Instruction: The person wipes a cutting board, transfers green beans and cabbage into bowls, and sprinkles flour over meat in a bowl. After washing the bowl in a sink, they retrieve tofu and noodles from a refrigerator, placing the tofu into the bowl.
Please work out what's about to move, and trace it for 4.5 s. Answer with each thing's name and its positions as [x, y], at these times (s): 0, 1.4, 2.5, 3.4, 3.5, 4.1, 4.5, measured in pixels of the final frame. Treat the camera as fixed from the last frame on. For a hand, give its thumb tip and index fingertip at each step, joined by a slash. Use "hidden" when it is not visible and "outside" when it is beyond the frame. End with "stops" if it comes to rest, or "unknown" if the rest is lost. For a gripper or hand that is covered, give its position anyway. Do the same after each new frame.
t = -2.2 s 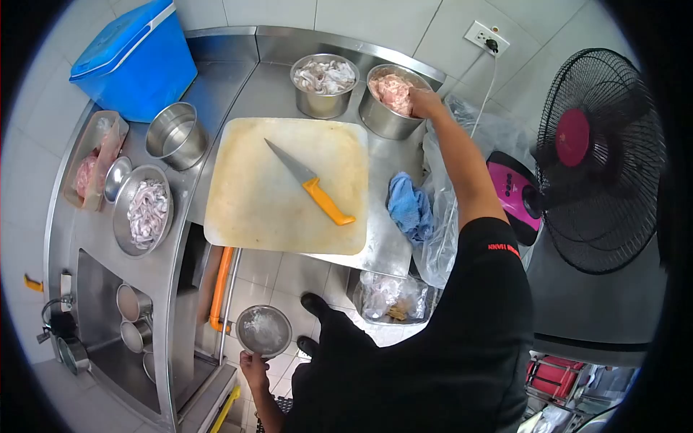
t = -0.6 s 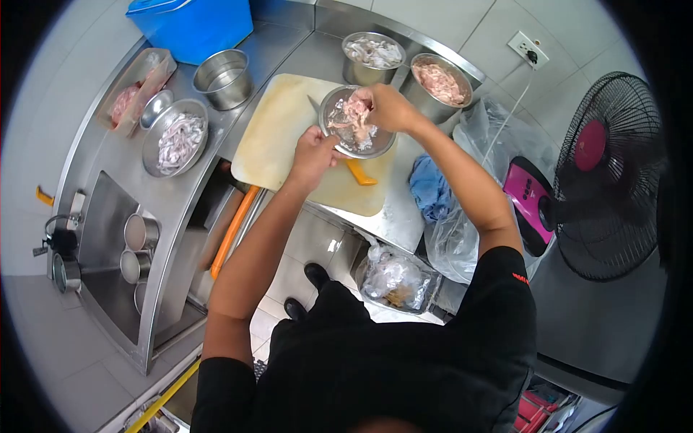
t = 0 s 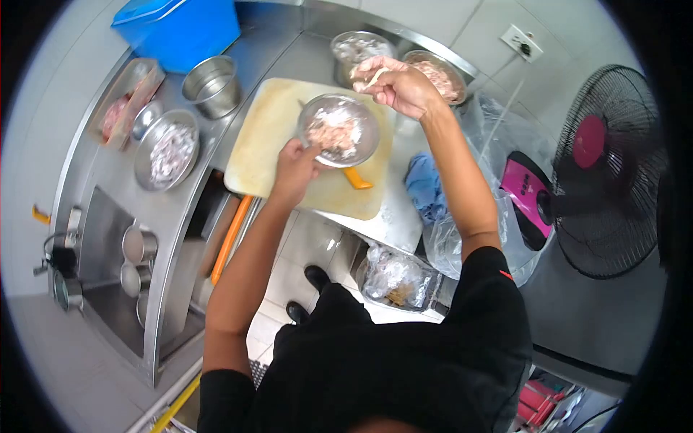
small steel bowl with flour: [339, 130] [266, 165] [297, 142] [275, 179] [276, 182] [251, 204] [238, 215]
handful of raw meat pieces: [334, 135] [265, 167] [291, 147] [270, 182] [272, 186] [247, 204] [236, 216]
left hand: [320, 145]/[316, 148] [247, 192]/[245, 192] [278, 165]/[272, 170] [261, 202]/[255, 205] [262, 205]/[256, 207] [232, 233]/[231, 233] [227, 242]/[224, 242]
right hand: [377, 81]/[369, 69] [433, 63]/[440, 63] [328, 100]/[313, 98] [287, 157]/[282, 137] [283, 151]/[281, 135] [445, 50]/[446, 53] [453, 69]/[457, 70]

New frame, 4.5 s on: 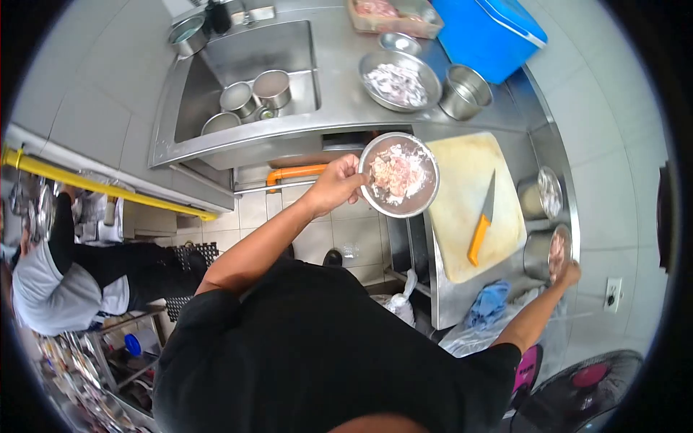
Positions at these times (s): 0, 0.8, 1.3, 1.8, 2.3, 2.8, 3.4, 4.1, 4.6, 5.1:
small steel bowl with flour: [398, 174] [409, 171] [396, 168] [417, 162] [415, 196] [402, 193] [396, 194] [389, 220] [377, 319] [364, 429]
handful of raw meat pieces: [396, 173] [409, 167] [396, 166] [417, 162] [415, 196] [401, 192] [398, 193] [390, 219] [378, 320] [366, 429]
left hand: [370, 178]/[367, 175] [384, 193]/[378, 195] [402, 203]/[399, 204] [426, 209]/[416, 205] [415, 230]/[411, 235] [416, 231]/[411, 235] [410, 233]/[403, 234] [399, 251]/[397, 255] [387, 336]/[386, 338] [380, 429]/[379, 429]
right hand: [573, 258]/[573, 261] [474, 82]/[472, 84] [386, 11]/[386, 12] [358, 12]/[356, 15] outside outside outside [369, 11]/[365, 10] [367, 33]/[364, 41] [297, 273]/[293, 267]

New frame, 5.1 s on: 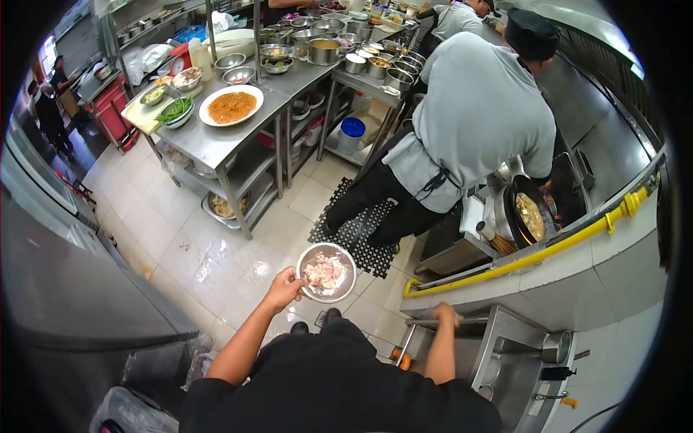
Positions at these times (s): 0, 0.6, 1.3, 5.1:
small steel bowl with flour: [326, 273] [314, 157] [309, 80] [372, 26]
handful of raw meat pieces: [325, 274] [313, 158] [308, 81] [372, 26]
left hand: [308, 282]/[306, 281] [300, 154]/[297, 155] [261, 61]/[260, 63] unknown
right hand: [433, 304]/[435, 304] [342, 146]/[343, 152] [323, 66]/[321, 71] unknown

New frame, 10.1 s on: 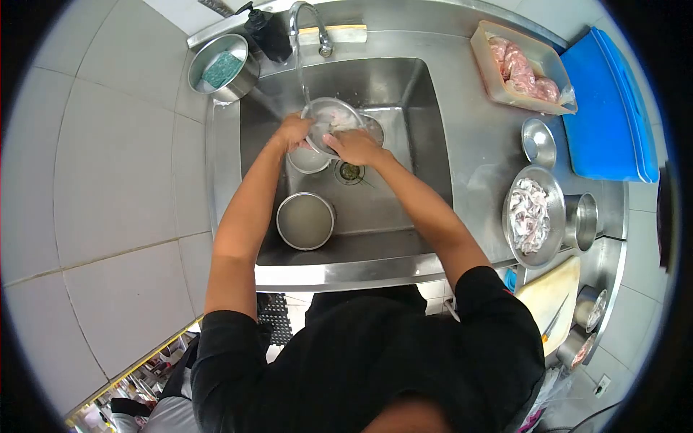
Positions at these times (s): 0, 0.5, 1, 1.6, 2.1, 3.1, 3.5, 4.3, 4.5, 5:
small empty steel bowl: [331, 126] [333, 129] [332, 119] [331, 116] [331, 117] [330, 119] [294, 117] [263, 362] [301, 401] outside
left hand: [314, 119]/[318, 115] [313, 113]/[311, 108] [311, 113]/[311, 105] [311, 110]/[313, 111] [307, 110]/[307, 101] [311, 106]/[321, 96] [289, 125]/[297, 119] [255, 373]/[252, 371] [304, 411]/[301, 408] outside
right hand: [324, 138]/[330, 139] [349, 119]/[354, 114] [313, 94]/[321, 77] [334, 132]/[343, 140] [313, 90]/[316, 91] [334, 105]/[339, 106] [320, 55]/[319, 53] [257, 192]/[269, 186] [257, 336]/[256, 335] [307, 424]/[303, 422]

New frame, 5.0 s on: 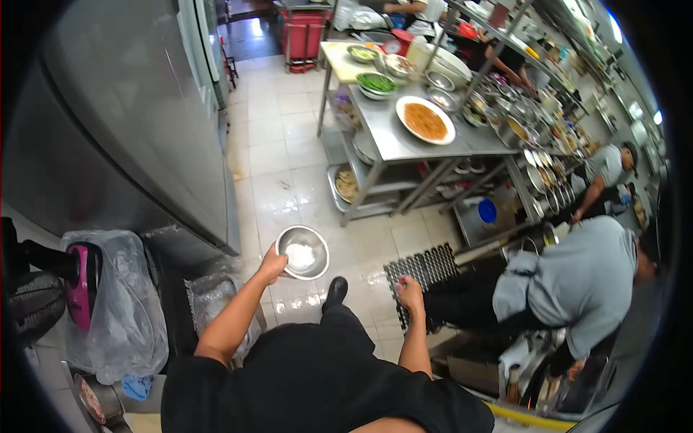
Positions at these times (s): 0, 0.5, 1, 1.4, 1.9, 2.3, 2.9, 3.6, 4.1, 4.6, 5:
small empty steel bowl: [302, 252] [253, 177] [239, 149] [239, 135] [231, 118] [231, 125] [233, 115] [226, 84] [246, 111] [243, 159] [241, 182]
steel refrigerator door: [141, 124] [141, 124] [141, 124] [141, 124] [141, 124] [127, 78] [121, 63] [216, 31] [269, 44] stops
left hand: [286, 259]/[285, 240] [247, 191]/[255, 193] [237, 157]/[243, 155] [237, 144]/[241, 146] [234, 128]/[238, 130] [235, 134]/[238, 135] [236, 121]/[239, 122] [233, 87]/[238, 88] [250, 111]/[253, 109] [254, 152]/[254, 149] [252, 175]/[253, 172]
right hand: [397, 284]/[401, 279] [322, 168]/[326, 167] [237, 94]/[234, 91] [211, 87]/[211, 88] [211, 76]/[211, 79] [190, 61]/[187, 67] [187, 67]/[182, 73] [243, 43]/[225, 47] [240, 62]/[233, 66] [109, 148]/[104, 152] [104, 154]/[98, 154]

